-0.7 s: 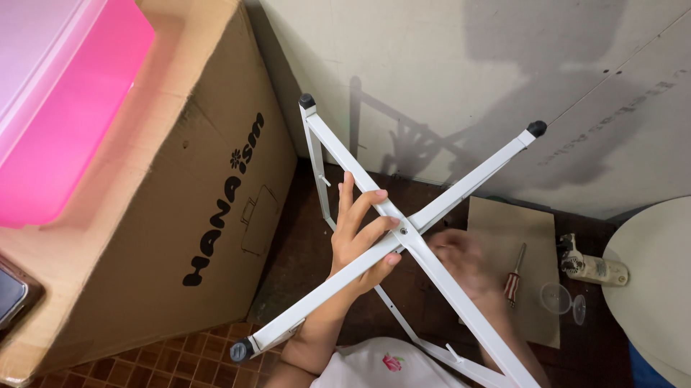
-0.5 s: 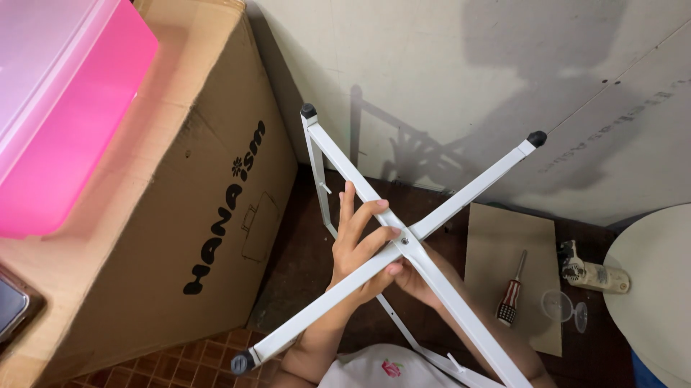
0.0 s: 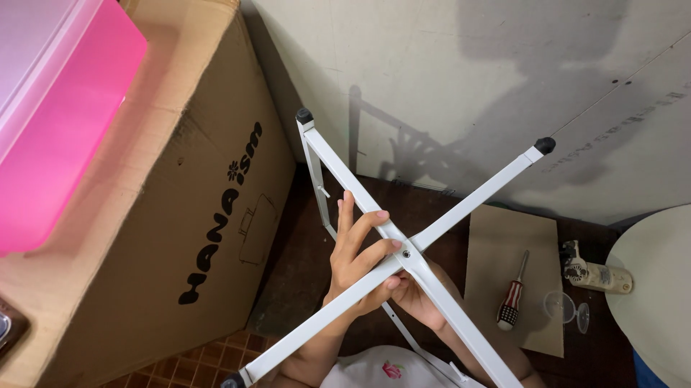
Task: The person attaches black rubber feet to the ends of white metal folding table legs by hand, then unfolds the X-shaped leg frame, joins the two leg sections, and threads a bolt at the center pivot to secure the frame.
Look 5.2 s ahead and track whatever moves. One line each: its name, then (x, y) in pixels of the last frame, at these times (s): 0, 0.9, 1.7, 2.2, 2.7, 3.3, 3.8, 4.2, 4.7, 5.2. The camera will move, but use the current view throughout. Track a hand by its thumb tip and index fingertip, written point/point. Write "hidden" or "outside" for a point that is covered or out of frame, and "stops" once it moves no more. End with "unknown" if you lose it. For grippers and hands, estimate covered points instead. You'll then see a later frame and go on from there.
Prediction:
red and black handled screwdriver: (515, 293) (515, 293) (515, 293) (515, 293) (515, 293) (515, 293) (515, 293) (515, 293) (516, 293) (592, 300)
left hand: (399, 278)/(394, 239) (405, 280)/(394, 242) (396, 285)/(392, 241) (397, 285)/(395, 241) (401, 284)/(395, 239) (404, 246)/(394, 239) (407, 242)/(394, 235) (397, 244)/(383, 238) (403, 240)/(388, 231) (410, 236)/(395, 235)
right hand: (411, 256)/(402, 258) (409, 258)/(401, 257) (414, 258)/(402, 251) (411, 246)/(391, 242) (425, 256)/(406, 252) (450, 261)/(412, 222) (473, 274)/(438, 221) (484, 288)/(494, 267) (501, 307)/(520, 300) (639, 322)/(664, 318)

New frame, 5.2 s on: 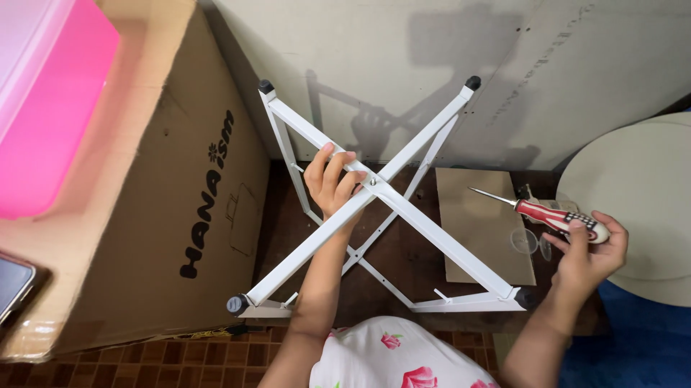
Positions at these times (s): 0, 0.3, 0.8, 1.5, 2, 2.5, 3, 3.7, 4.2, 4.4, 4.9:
white metal X-shaped folding leg frame: (374, 184) (374, 183) (362, 182) (353, 184) (355, 185) (365, 185) (373, 184) (369, 184) (373, 184) stops
red and black handled screwdriver: (538, 212) (501, 212) (490, 230) stops
small metal bolt: (373, 182) (373, 181) (360, 179) (351, 180) (353, 182) (362, 182) (371, 182) hidden hidden hidden (376, 179)
small metal nut: hidden hidden hidden hidden hidden hidden (392, 177) (377, 178) (367, 178) (368, 179) (373, 178)
left hand: (372, 172)/(359, 173) (370, 173)/(358, 174) (360, 166)/(345, 171) (356, 178)/(337, 176) (359, 176)/(339, 174) (366, 168)/(347, 177) (372, 168)/(357, 175) (372, 168)/(357, 171) (375, 169)/(359, 169) stops
right hand: (576, 221)/(594, 213) (541, 215)/(542, 207) (484, 243)/(492, 245) (514, 243)/(516, 239) (519, 242)/(522, 239) (526, 212)/(525, 210) (404, 181)/(400, 169) (380, 182)/(363, 177) (373, 184)/(371, 172) (372, 187)/(373, 172) (394, 167)/(381, 168)

